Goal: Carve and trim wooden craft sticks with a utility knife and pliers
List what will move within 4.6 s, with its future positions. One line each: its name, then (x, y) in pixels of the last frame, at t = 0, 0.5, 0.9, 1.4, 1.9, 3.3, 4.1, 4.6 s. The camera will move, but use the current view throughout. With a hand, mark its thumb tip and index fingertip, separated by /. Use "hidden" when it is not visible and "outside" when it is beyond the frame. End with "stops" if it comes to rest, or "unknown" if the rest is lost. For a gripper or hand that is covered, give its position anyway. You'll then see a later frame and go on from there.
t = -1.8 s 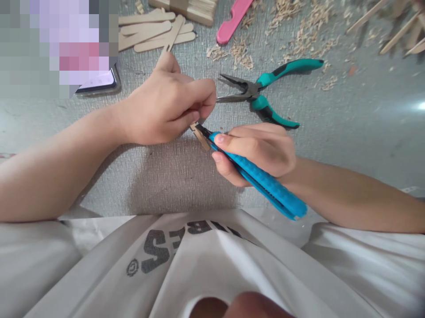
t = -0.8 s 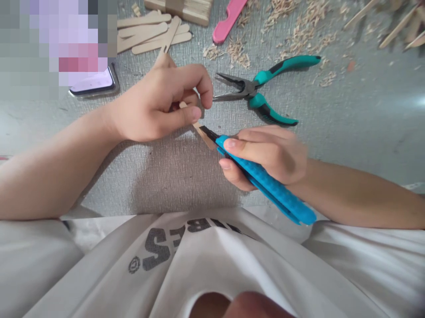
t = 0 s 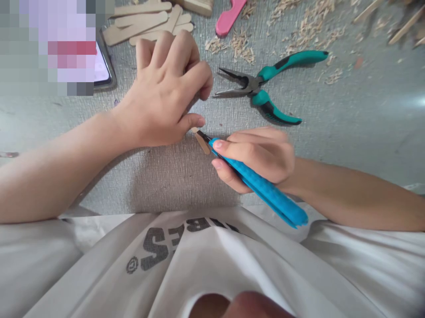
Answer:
blue utility knife: (254, 179) (249, 189) (243, 192) (247, 186) hidden (267, 176) (272, 174) (279, 178)
notched wooden craft stick: (197, 133) (197, 132) (197, 132) (200, 130) (199, 130) (207, 126) (202, 127) (202, 128)
left hand: (203, 119)/(200, 92) (199, 115)/(202, 93) (198, 114)/(203, 94) (199, 114)/(200, 104) (191, 115)/(189, 111) (194, 129)/(200, 107) (199, 108)/(193, 116) (194, 111)/(194, 122)
right hand: (217, 158)/(209, 155) (214, 161)/(209, 163) (214, 163)/(207, 164) (215, 160)/(212, 158) unknown

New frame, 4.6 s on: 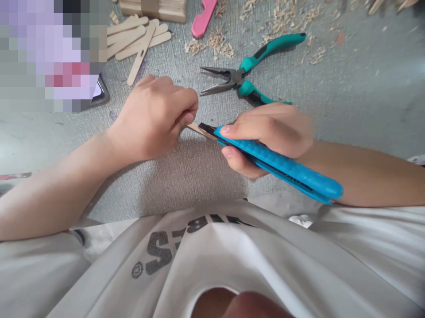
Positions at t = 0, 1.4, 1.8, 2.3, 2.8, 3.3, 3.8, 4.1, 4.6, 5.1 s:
blue utility knife: (271, 163) (261, 167) (258, 164) (256, 170) (255, 170) (241, 179) (229, 186) (230, 185) (247, 178) (255, 176)
left hand: (184, 112)/(187, 122) (187, 117)/(183, 119) (188, 120)/(179, 105) (187, 122)/(181, 97) (185, 121)/(182, 97) (179, 118)/(186, 93) (181, 113)/(184, 93) (183, 112)/(184, 98) (185, 114)/(184, 99) (184, 116)/(185, 97)
right hand: (221, 149)/(215, 143) (218, 153)/(206, 145) (214, 148)/(203, 144) (212, 152)/(204, 142) (211, 152)/(202, 143) (206, 153)/(200, 156) (206, 157)/(198, 156) (204, 158)/(201, 160) (208, 153)/(206, 157) (204, 151)/(206, 154)

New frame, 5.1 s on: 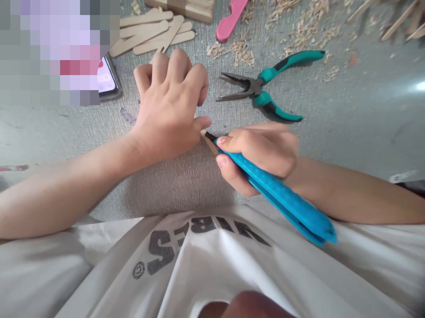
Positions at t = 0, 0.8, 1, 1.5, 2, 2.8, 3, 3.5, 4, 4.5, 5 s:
blue utility knife: (270, 188) (242, 167) (239, 166) (232, 157) (226, 150) (228, 153) (228, 151) (229, 148) (227, 144) (225, 156) (218, 157)
notched wooden craft stick: (204, 135) (215, 108) (215, 107) (213, 105) (212, 103) (219, 96) (221, 96) (219, 98) (219, 98) (215, 81) (243, 106)
left hand: (195, 118)/(198, 99) (221, 83)/(187, 114) (221, 80)/(180, 112) (220, 74)/(174, 115) (217, 66)/(172, 113) (212, 74)/(182, 107) (212, 76)/(183, 109) (216, 73)/(182, 114) (223, 77)/(186, 115) (203, 52)/(181, 99) (221, 119)/(226, 111)
right hand: (217, 157)/(220, 162) (235, 154)/(219, 158) (231, 154)/(219, 158) (219, 156)/(224, 155) (211, 151)/(225, 150) (216, 152)/(217, 146) (213, 153)/(222, 142) (219, 149)/(229, 144) (224, 142)/(228, 147) (219, 148)/(206, 146) (225, 148)/(209, 140)

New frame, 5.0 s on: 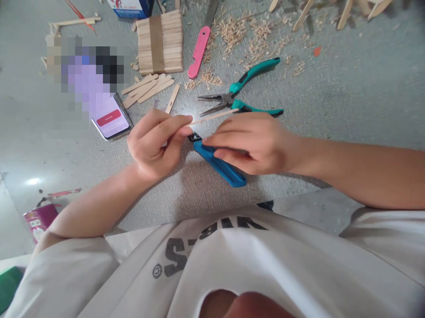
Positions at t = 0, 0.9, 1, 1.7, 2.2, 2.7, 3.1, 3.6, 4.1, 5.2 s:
notched wooden craft stick: (206, 118) (223, 139) (220, 135) (192, 109) (175, 91) (180, 94) (176, 99) (179, 101) (164, 82) (187, 114)
teal-handled needle-nose pliers: (228, 99) (228, 99) (228, 99) (228, 98) (240, 64) (226, 93) (222, 101) (222, 105) (251, 78) (227, 111)
left hand: (192, 130)/(196, 124) (210, 153)/(216, 150) (209, 150)/(212, 153) (181, 109)/(181, 124) (166, 98)/(172, 112) (173, 106)/(181, 115) (184, 113)/(182, 123) (182, 116)/(180, 123) (160, 93)/(160, 107) (180, 110)/(184, 124)
right hand: (212, 152)/(200, 147) (208, 153)/(229, 150) (205, 151)/(222, 148) (218, 135)/(222, 91) (235, 90)/(246, 63) (220, 117)/(230, 83) (217, 120)/(224, 91) (217, 123)/(226, 105) (236, 106)/(246, 94) (226, 133)/(227, 113)

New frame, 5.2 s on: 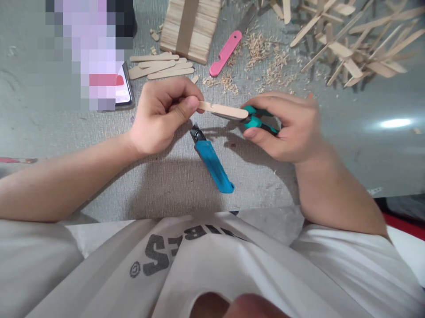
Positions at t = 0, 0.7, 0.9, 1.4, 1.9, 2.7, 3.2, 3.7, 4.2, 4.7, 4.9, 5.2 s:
blue utility knife: (212, 161) (212, 161) (212, 161) (212, 161) (212, 161) (212, 161) (212, 161) (212, 161) (206, 168) (210, 193) (210, 197) (219, 193)
notched wooden craft stick: (211, 108) (210, 113) (210, 118) (207, 126) (207, 127) (210, 136) (210, 110) (208, 104) (206, 112) (199, 125) stops
teal-handled needle-nose pliers: (243, 117) (240, 114) (240, 119) (236, 124) (236, 126) (237, 136) (244, 120) (229, 119) stops
left hand: (212, 99)/(198, 117) (214, 105)/(197, 119) (216, 107)/(194, 118) (222, 118)/(193, 123) (212, 117)/(192, 125) (205, 122)/(192, 135) (207, 104)/(189, 122) (203, 99)/(190, 114) (204, 100)/(189, 116) (195, 118)/(188, 122) stops
right hand: (237, 138)/(239, 120) (238, 139)/(237, 118) (240, 137)/(235, 123) (237, 145)/(231, 127) (233, 146)/(230, 130) (245, 150)/(233, 141) (250, 135)/(242, 119) (225, 133)/(231, 112) (208, 160)/(197, 165) (206, 182)/(202, 187) (203, 186)/(196, 188) (205, 182)/(209, 185)

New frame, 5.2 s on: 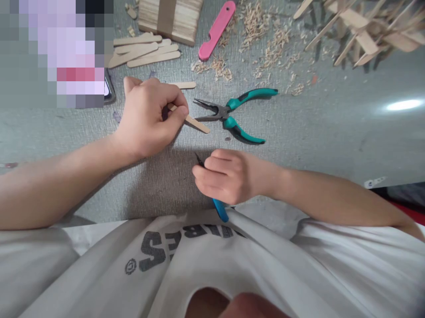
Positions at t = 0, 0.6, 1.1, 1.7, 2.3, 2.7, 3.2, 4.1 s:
blue utility knife: (212, 190) (201, 203) (196, 207) (228, 136) (220, 145) (218, 141) (211, 139) (203, 141)
notched wooden craft stick: (189, 119) (188, 134) (189, 133) (192, 128) (193, 129) (193, 127) (190, 124) (188, 124)
left hand: (187, 111)/(177, 117) (180, 126)/(175, 128) (184, 122)/(178, 130) (184, 122)/(180, 126) (188, 120)/(183, 126) (201, 109)/(176, 125) (195, 102)/(169, 123) (198, 113)/(166, 125)
right hand: (197, 179)/(203, 181) (194, 197)/(194, 199) (195, 210)/(178, 218) (215, 144)/(209, 142) (210, 147)/(205, 148) (207, 143)/(202, 144) (203, 142)/(198, 141) (199, 146)/(198, 150)

